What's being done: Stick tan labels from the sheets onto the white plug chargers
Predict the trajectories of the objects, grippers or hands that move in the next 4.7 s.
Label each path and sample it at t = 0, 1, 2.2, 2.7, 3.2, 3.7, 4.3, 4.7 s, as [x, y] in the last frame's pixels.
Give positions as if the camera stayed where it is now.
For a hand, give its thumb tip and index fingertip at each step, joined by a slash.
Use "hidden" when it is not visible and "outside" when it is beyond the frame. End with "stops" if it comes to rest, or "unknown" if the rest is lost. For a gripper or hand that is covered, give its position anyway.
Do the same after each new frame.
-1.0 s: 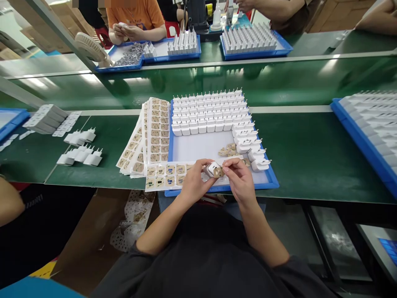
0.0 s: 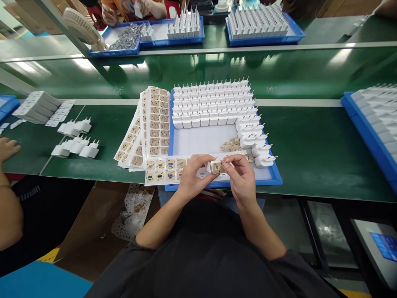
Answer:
white plug charger: [213, 167] [210, 167] [207, 168] [136, 152] [91, 149] [82, 149] stops
tan label: [216, 167] [212, 166] [209, 167] [222, 146] hidden hidden hidden hidden
sheet of tan labels: [184, 170] [184, 170] [184, 170] [184, 170] [184, 170] [184, 170] [198, 171] [200, 170]
left hand: [218, 173]/[216, 160] [216, 172]/[212, 160] [215, 172]/[207, 161] [146, 155]/[133, 143] [100, 153]/[88, 152] [109, 142]/[102, 139] [198, 156]/[197, 160] [197, 158]/[196, 162]
right hand: [224, 162]/[226, 162] [217, 164]/[222, 157] [216, 165]/[215, 164] [224, 139]/[225, 130] [221, 144]/[219, 141] [212, 153]/[209, 150] [207, 156]/[201, 155] [201, 159]/[198, 160]

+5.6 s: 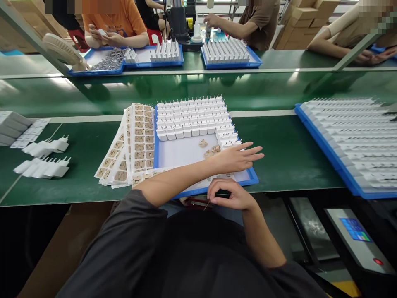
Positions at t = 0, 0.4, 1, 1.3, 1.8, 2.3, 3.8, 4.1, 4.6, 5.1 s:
white plug charger: [212, 162] [197, 161] [191, 169] [184, 172] [188, 167] [191, 170] [190, 170] [188, 170] [189, 169] [186, 171]
tan label: [207, 204] [209, 188] [200, 188] [202, 194] [195, 193] [194, 170] [193, 171] [191, 171] [194, 170] [190, 174]
left hand: [242, 162]/[252, 170] [203, 169]/[196, 155] [193, 177]/[193, 157] [196, 181]/[185, 156] [191, 173]/[191, 159] [194, 177]/[193, 161] [195, 178]/[194, 162] [193, 178]/[192, 162] [192, 178]/[191, 165] [192, 178]/[192, 168]
right hand: [212, 202]/[213, 202] [213, 183]/[212, 183] [202, 178]/[203, 177] [201, 185]/[201, 184] [195, 184]/[196, 184] [199, 164]/[201, 163] [196, 166]/[197, 165] [193, 166]/[195, 161] [187, 169]/[194, 165] [193, 167]/[195, 166]

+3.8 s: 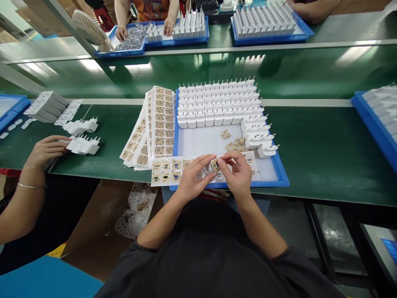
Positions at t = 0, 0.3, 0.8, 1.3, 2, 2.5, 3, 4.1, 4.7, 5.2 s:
white plug charger: [215, 165] [213, 165] [215, 163] [212, 166] [211, 167] [180, 158] [97, 150] stops
tan label: [216, 165] [213, 165] [217, 164] [213, 168] [212, 166] [226, 135] [224, 135] hidden hidden hidden
left hand: [217, 173]/[218, 156] [215, 173]/[216, 156] [214, 173]/[214, 158] [214, 173]/[216, 163] [214, 174]/[212, 158] [185, 162]/[177, 145] [106, 154]/[93, 152] [193, 156]/[194, 162] [215, 151]/[220, 139] [269, 149]/[271, 152]
right hand: [219, 160]/[221, 159] [217, 160]/[219, 154] [210, 163]/[217, 158] [217, 161]/[219, 161] [218, 163]/[216, 164] [227, 142]/[227, 133] [224, 147]/[222, 143] [197, 161]/[192, 162] [222, 183]/[222, 185] [226, 190]/[226, 190]

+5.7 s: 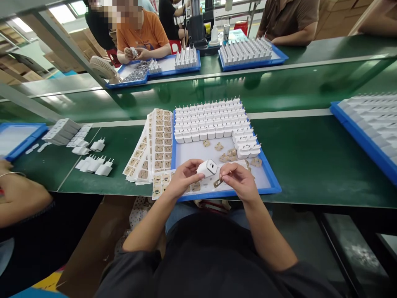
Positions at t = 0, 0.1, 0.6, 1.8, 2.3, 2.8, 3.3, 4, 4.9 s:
white plug charger: [207, 169] [207, 172] [206, 174] [206, 173] [204, 174] [204, 175] [203, 177] [206, 176] [203, 177]
tan label: [218, 182] [213, 181] [209, 173] [207, 173] [205, 175] [205, 175] [204, 177] [207, 176] [204, 181]
left hand: [206, 175]/[204, 163] [206, 179]/[204, 166] [207, 180]/[204, 168] [207, 180]/[204, 169] [207, 181]/[203, 169] [204, 181]/[200, 172] [205, 184]/[200, 173] [205, 182]/[203, 173] [204, 182]/[200, 178]
right hand: [222, 177]/[222, 177] [219, 175]/[220, 175] [214, 167]/[216, 167] [210, 168]/[213, 168] [209, 170]/[210, 168] [201, 179]/[203, 169] [206, 179]/[204, 170] [204, 178]/[205, 171] [207, 175]/[206, 173]

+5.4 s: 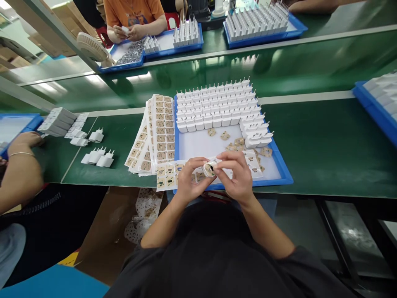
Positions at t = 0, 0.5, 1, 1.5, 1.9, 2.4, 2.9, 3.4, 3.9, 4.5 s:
white plug charger: [210, 169] [168, 156] [113, 159] [110, 160] stops
white plug charger: [252, 143] [252, 143] [252, 143] [252, 143] [252, 143] [252, 143] [252, 143] [245, 143] [240, 144] [216, 159]
tan label: hidden hidden hidden hidden hidden hidden [214, 178] [218, 182] [219, 182] [221, 171]
left hand: [212, 175]/[205, 164] [173, 160]/[162, 150] [118, 161]/[104, 164] [174, 159]/[175, 154] [195, 170]/[196, 159] [196, 171]/[200, 161] [201, 165]/[203, 155] [252, 146]/[268, 134] [236, 149]/[241, 139] [219, 169]/[211, 156]
right hand: [216, 171]/[216, 170] [221, 145]/[219, 139] [223, 147]/[219, 144] [210, 166]/[204, 163] [203, 176]/[197, 172] [198, 176]/[197, 178] [220, 178]/[221, 179] [222, 179]/[223, 180] [223, 179]/[223, 180] [228, 165]/[228, 165]

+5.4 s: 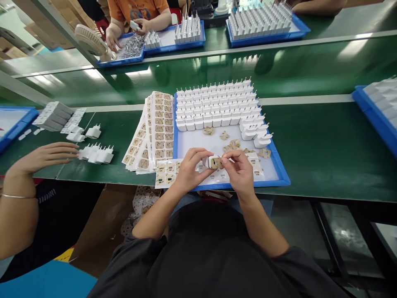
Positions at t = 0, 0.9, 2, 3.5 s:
white plug charger: [212, 162] [212, 163] [209, 158] [191, 148]
tan label: [216, 163] [215, 163] [212, 162] [222, 136]
left hand: [216, 168]/[213, 156] [216, 168]/[213, 156] [210, 165]/[207, 160] [189, 155]/[182, 140]
right hand: [223, 159]/[223, 159] [222, 159]/[222, 159] [207, 164]/[215, 157] [219, 147]/[218, 139]

